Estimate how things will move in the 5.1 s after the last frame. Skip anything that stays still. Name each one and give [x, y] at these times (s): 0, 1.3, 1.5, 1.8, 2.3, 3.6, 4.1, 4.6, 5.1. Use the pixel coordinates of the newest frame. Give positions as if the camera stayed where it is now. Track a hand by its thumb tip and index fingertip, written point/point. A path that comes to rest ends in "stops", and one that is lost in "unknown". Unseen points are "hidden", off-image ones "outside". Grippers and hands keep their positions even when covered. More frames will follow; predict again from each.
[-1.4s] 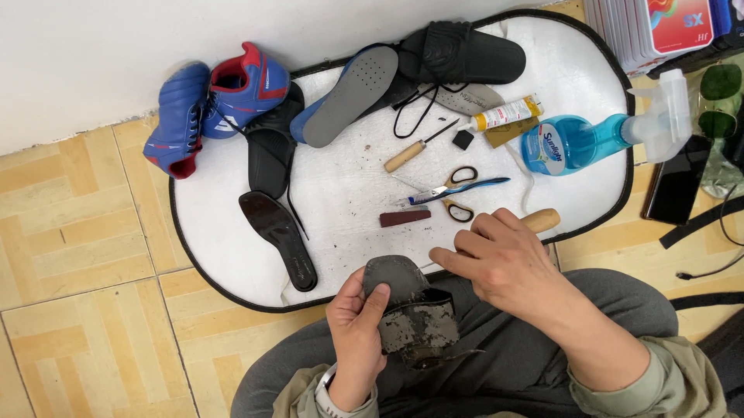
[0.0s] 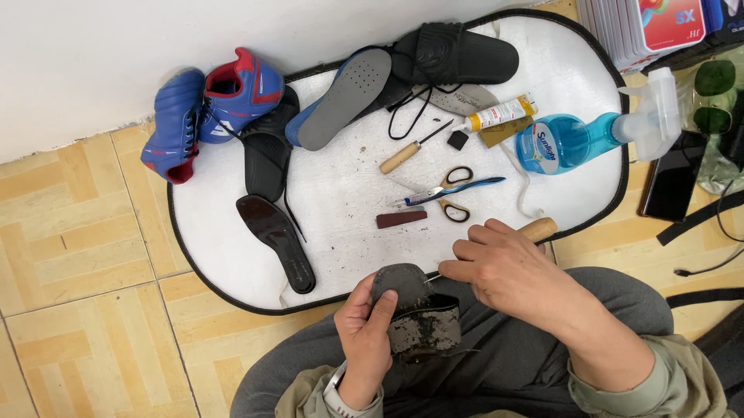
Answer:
worn black sandal with peeling strap: [414, 311] [412, 312] [409, 284] [402, 288] [395, 288] stops
metal tool with thick wooden handle: [531, 232] hidden hidden hidden [437, 270] stops
left hand: [392, 297]/[389, 270] [392, 287]/[393, 262] [411, 300]/[404, 282] [403, 293]/[400, 284] [397, 294]/[392, 281] stops
right hand: [480, 276]/[453, 270] [426, 281]/[429, 285] [435, 256]/[438, 264] [458, 248]/[437, 256] [450, 277]/[415, 260] [438, 269]/[422, 275] [447, 274]/[426, 263] stops

